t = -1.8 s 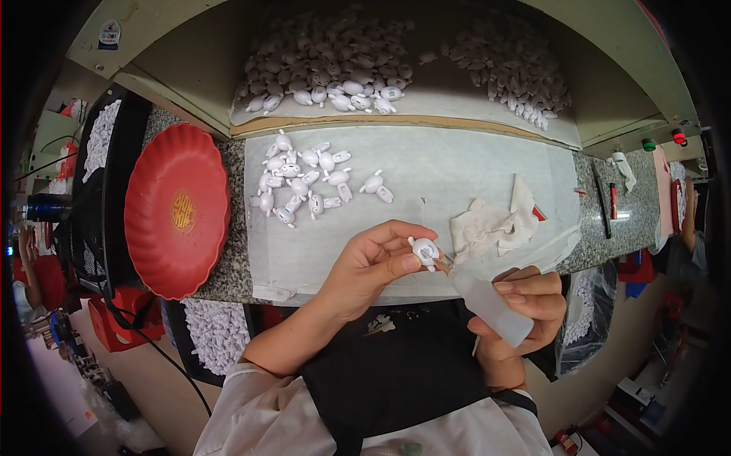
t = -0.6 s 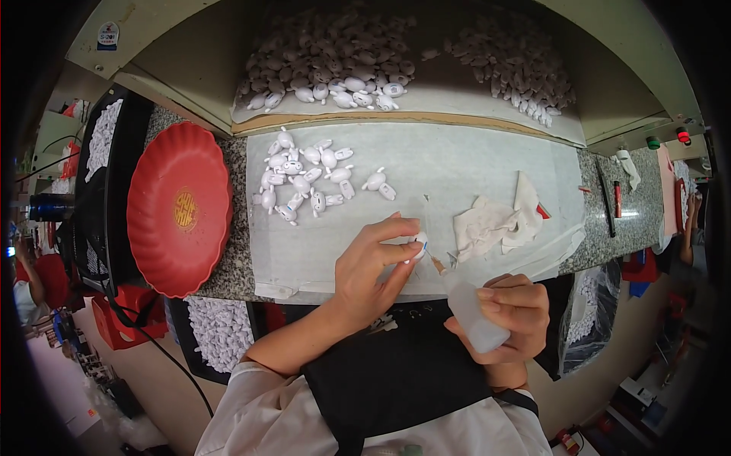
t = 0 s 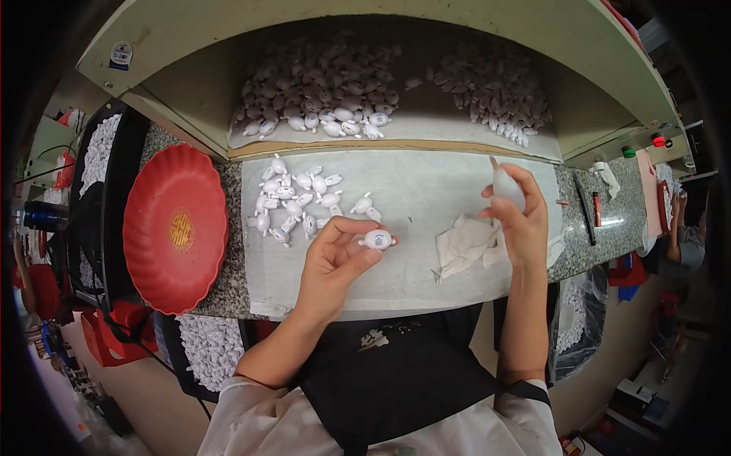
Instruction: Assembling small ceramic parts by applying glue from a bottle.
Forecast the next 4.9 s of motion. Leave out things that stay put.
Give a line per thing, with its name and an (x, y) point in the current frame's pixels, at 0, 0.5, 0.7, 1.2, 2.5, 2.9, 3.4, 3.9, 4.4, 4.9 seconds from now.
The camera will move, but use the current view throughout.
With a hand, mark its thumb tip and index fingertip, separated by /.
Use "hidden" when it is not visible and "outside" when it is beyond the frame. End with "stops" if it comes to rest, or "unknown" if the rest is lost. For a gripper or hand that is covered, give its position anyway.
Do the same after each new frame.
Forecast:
translucent glue bottle: (507, 190) (498, 159) (493, 145) (486, 274) (479, 285) (480, 269) (470, 272) (473, 286) (462, 284) (463, 276)
white ceramic figurine body: (377, 239) (382, 247) (384, 251) (420, 265) (422, 282) (417, 264) (418, 264) (420, 279) stops
white ceramic figurine head: hidden hidden (461, 139) (442, 263) (440, 281) (437, 263) (435, 265) (439, 278) (436, 269) (431, 271)
left hand: (377, 256)/(371, 233) (380, 259)/(382, 236) (383, 262)/(386, 235) (415, 278)/(418, 253) (416, 291)/(426, 269) (415, 276)/(423, 247) (416, 280)/(417, 253) (417, 288)/(420, 270) (413, 283)/(415, 270) (414, 284)/(415, 266)
right hand: (497, 196)/(507, 180) (459, 95)/(463, 69) (468, 151)/(464, 135) (444, 271)/(453, 259) (438, 286)/(442, 276) (439, 272)/(445, 256) (433, 276)/(438, 263) (434, 288)/(442, 272) (436, 281)/(437, 261) (432, 268)/(433, 261)

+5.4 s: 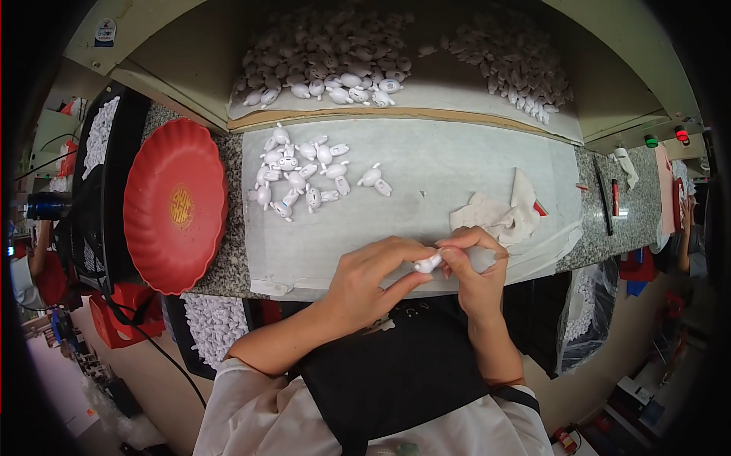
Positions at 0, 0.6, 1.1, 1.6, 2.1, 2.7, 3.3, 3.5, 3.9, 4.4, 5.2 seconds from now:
translucent glue bottle: (481, 259) (518, 256) (485, 231) (491, 228) (538, 244) (510, 308) (501, 311) (497, 315) (498, 315) (483, 320) (492, 321)
white ceramic figurine body: (424, 266) (354, 201) hidden hidden hidden (340, 188) stops
white ceramic figurine head: (436, 259) (364, 199) hidden hidden hidden (356, 193) stops
white ceramic figurine body: hidden hidden hidden (377, 197) (387, 235) (431, 250) (432, 254) (431, 255) (430, 255) (424, 252) (425, 251)
left hand: (421, 277)/(425, 248) (353, 218)/(364, 188) (402, 47)/(403, 38) (374, 200)/(381, 171) (382, 241)/(390, 208) (423, 258)/(438, 234) (425, 262)/(439, 238) (425, 262)/(436, 241) (425, 266)/(433, 242) (426, 269)/(417, 245) (421, 261)/(418, 251)
right hand: (441, 255)/(443, 248) (489, 235)/(484, 231) (464, 230)/(489, 211) (476, 242)/(491, 205) (533, 259)/(539, 228) (472, 326)/(530, 297) (458, 334)/(517, 303) (456, 337)/(513, 305) (455, 335)/(510, 307) (450, 337)/(496, 312) (449, 333)/(502, 311)

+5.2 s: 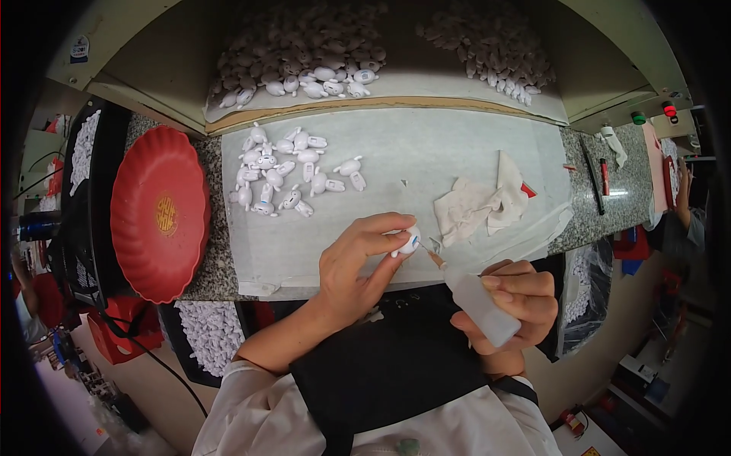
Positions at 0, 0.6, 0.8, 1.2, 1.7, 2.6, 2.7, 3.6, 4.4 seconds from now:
translucent glue bottle: (482, 308) (480, 306) (526, 283) (501, 228) (488, 242) (506, 245) (522, 262) (476, 304) (513, 95)
white ceramic figurine body: (408, 241) (406, 239) (410, 238) (410, 233) (414, 234) (404, 237) (404, 241) (404, 244) (380, 219)
crumpled white wiping cloth: (461, 209) (461, 209) (461, 209) (461, 209) (436, 232) (453, 217) stops
left hand: (405, 251)/(400, 240) (400, 248)/(399, 242) (407, 251)/(400, 231) (405, 245)/(406, 223) (410, 248)/(409, 223) (392, 243)/(409, 219) (392, 246)/(411, 221) (393, 251)/(413, 223) (376, 232)/(381, 203)
right hand: (439, 323)/(491, 297) (439, 326)/(494, 295) (500, 292)/(541, 269) (476, 228)/(490, 198) (448, 241)/(460, 231) (497, 262)/(508, 225) (510, 273)/(523, 238) (432, 326)/(487, 298) (491, 97)/(501, 88)

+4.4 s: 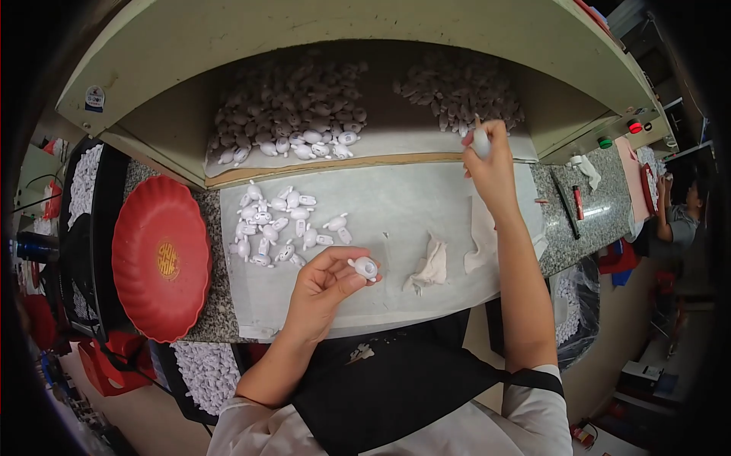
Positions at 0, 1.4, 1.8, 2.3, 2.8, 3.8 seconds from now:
translucent glue bottle: (481, 142) (460, 296) (458, 293) (451, 284) (447, 301) (444, 284)
white ceramic figurine body: (365, 268) (395, 294) (395, 298) (397, 290) (391, 298) (389, 286)
white ceramic figurine head: (467, 139) (414, 292) (413, 294) (416, 285) (409, 299) (402, 286)
left hand: (362, 279)/(365, 253) (390, 304)/(393, 283) (393, 308)/(396, 287) (396, 306)/(397, 278) (388, 306)/(393, 285) (389, 295)/(402, 277)
right hand: (461, 147)/(471, 137) (412, 300)/(423, 288) (408, 304)/(423, 291) (413, 295)/(422, 283) (406, 309)/(414, 296) (406, 285)/(410, 285)

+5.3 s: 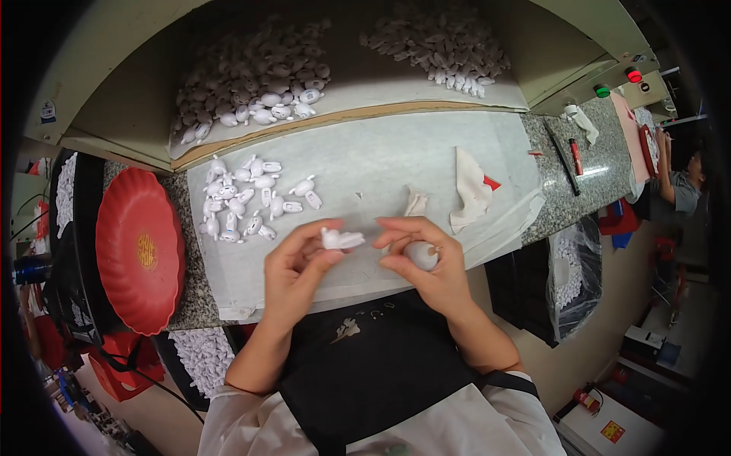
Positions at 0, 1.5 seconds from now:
translucent glue bottle: (421, 254) (458, 251)
white ceramic figurine body: (331, 239) (355, 241)
white ceramic figurine head: (352, 239) (372, 249)
small red tool: (491, 184) (432, 242)
left hand: (337, 254)/(335, 222) (357, 257)/(360, 218)
right hand: (392, 257)/(393, 234) (444, 249)/(440, 238)

